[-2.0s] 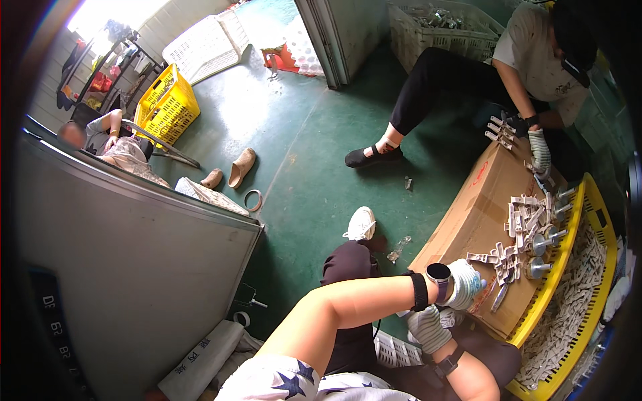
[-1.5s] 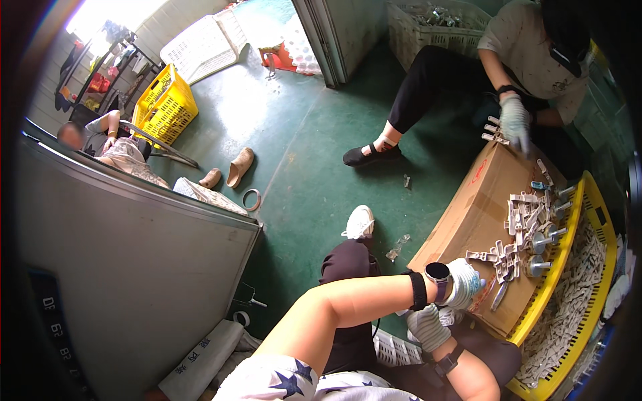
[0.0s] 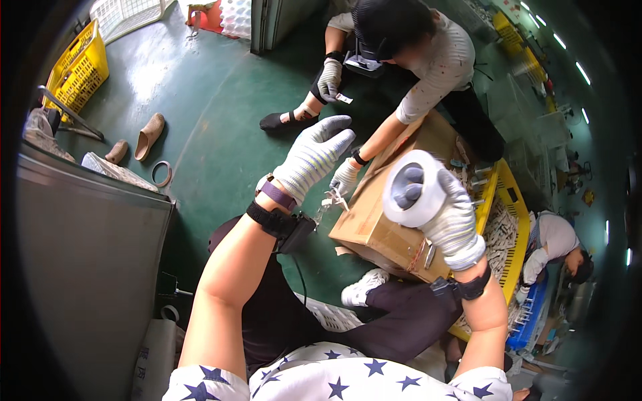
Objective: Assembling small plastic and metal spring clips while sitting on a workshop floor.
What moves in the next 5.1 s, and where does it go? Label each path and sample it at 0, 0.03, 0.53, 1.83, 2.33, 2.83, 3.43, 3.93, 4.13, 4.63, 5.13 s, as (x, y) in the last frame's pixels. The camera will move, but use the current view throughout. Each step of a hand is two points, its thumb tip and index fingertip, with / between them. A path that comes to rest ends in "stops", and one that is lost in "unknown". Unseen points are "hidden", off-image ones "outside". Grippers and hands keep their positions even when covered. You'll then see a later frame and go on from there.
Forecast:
roll of clear tape: (413, 188) (414, 186) (459, 155) (473, 143) (483, 190) (393, 268) (360, 266) (357, 265) (354, 264) stops
left hand: (351, 134)/(351, 124) (346, 134)/(346, 124) (335, 134)/(334, 122) (338, 137)/(336, 123) (331, 140)/(331, 127) (345, 158)/(344, 145) (370, 189)/(371, 173) (385, 217)/(390, 198) (386, 225)/(391, 206) (380, 235)/(385, 221) (383, 233)/(384, 219)
right hand: (446, 172)/(416, 163) (452, 166)/(422, 158) (506, 140)/(475, 127) (519, 129)/(489, 114) (537, 177)/(504, 162) (419, 260)/(403, 253) (377, 259)/(361, 257) (369, 256)/(355, 258) (367, 257)/(352, 259) (361, 257)/(343, 258) (357, 258)/(345, 259)

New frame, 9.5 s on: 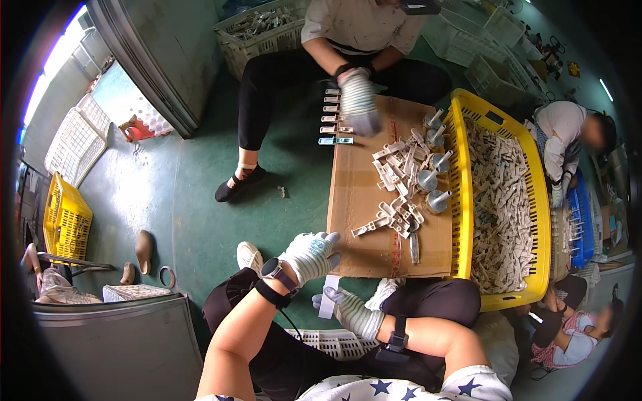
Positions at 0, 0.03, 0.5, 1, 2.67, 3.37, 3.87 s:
roll of clear tape: hidden hidden (329, 297) (328, 297) hidden (329, 297) (332, 313)
left hand: (337, 257)/(335, 242) (336, 257)/(334, 243) (337, 258)/(336, 239) (337, 258)/(336, 239) (339, 259)/(338, 240) (321, 268)/(328, 247) (324, 310)/(343, 283)

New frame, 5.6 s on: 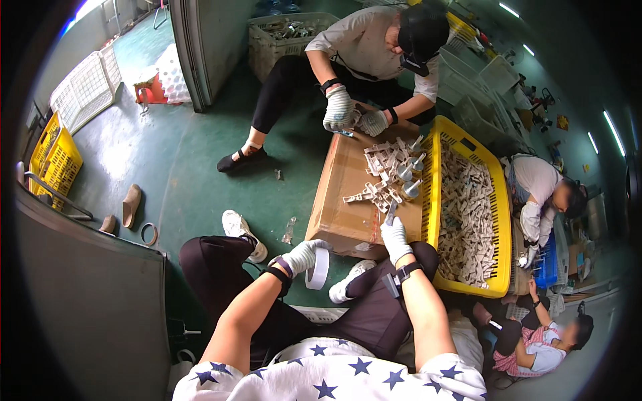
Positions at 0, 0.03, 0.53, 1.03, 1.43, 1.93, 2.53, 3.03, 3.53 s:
roll of clear tape: (317, 268) (304, 271) (299, 271) stops
small gray utility knife: (390, 215) (373, 216) (365, 218) (364, 218) stops
left hand: (310, 264)/(316, 252) (312, 264)/(318, 252) (307, 255)/(309, 255) (306, 256)/(310, 255) (306, 255)/(311, 253) (304, 263)/(311, 252) (306, 256)/(309, 256) (305, 257)/(309, 253) (302, 250)/(305, 248)

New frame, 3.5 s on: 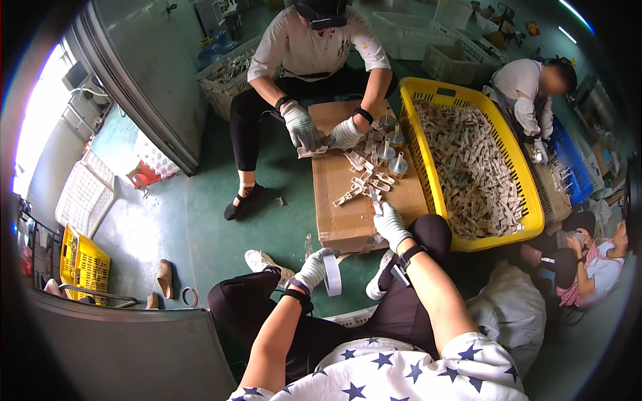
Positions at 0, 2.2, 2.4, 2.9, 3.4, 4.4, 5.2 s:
left hand: (331, 255)/(334, 252) (333, 252)/(335, 251) (328, 246)/(331, 246) (341, 256)/(343, 254) (340, 257)/(343, 255) (345, 264)/(346, 254) (345, 264)/(346, 255)
right hand: (377, 216)/(381, 210) (378, 216)/(382, 212) (378, 217)/(383, 213) (378, 217)/(383, 213) (378, 217)/(383, 212) (353, 240)/(355, 236) (350, 240)/(346, 236)

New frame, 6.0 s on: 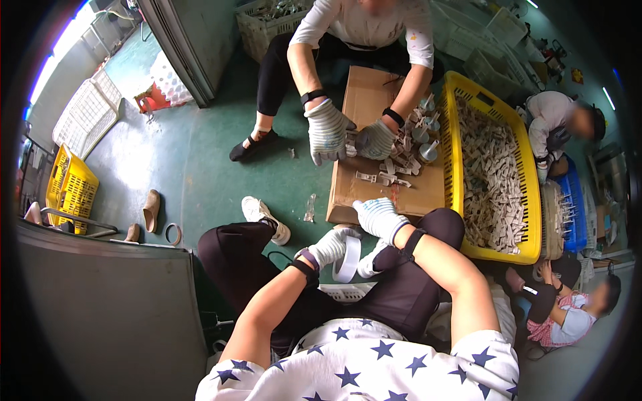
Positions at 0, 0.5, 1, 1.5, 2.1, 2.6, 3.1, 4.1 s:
roll of clear tape: (346, 258) (334, 246) (359, 182) (372, 143) (385, 131) (378, 132) (373, 135) (368, 135)
left hand: (353, 246)/(359, 238) (344, 237)/(350, 226) (350, 173)/(356, 149) (374, 120)/(371, 97) (345, 82)/(340, 78) (352, 88)/(343, 86) (346, 82)/(339, 84) (334, 85)/(335, 84)
right hand: (362, 210)/(362, 210) (372, 217)/(371, 213) (364, 183)/(351, 188) (375, 145)/(357, 146) (392, 138)/(365, 136) (379, 142)/(360, 139) (374, 145)/(353, 143) (366, 145)/(350, 142)

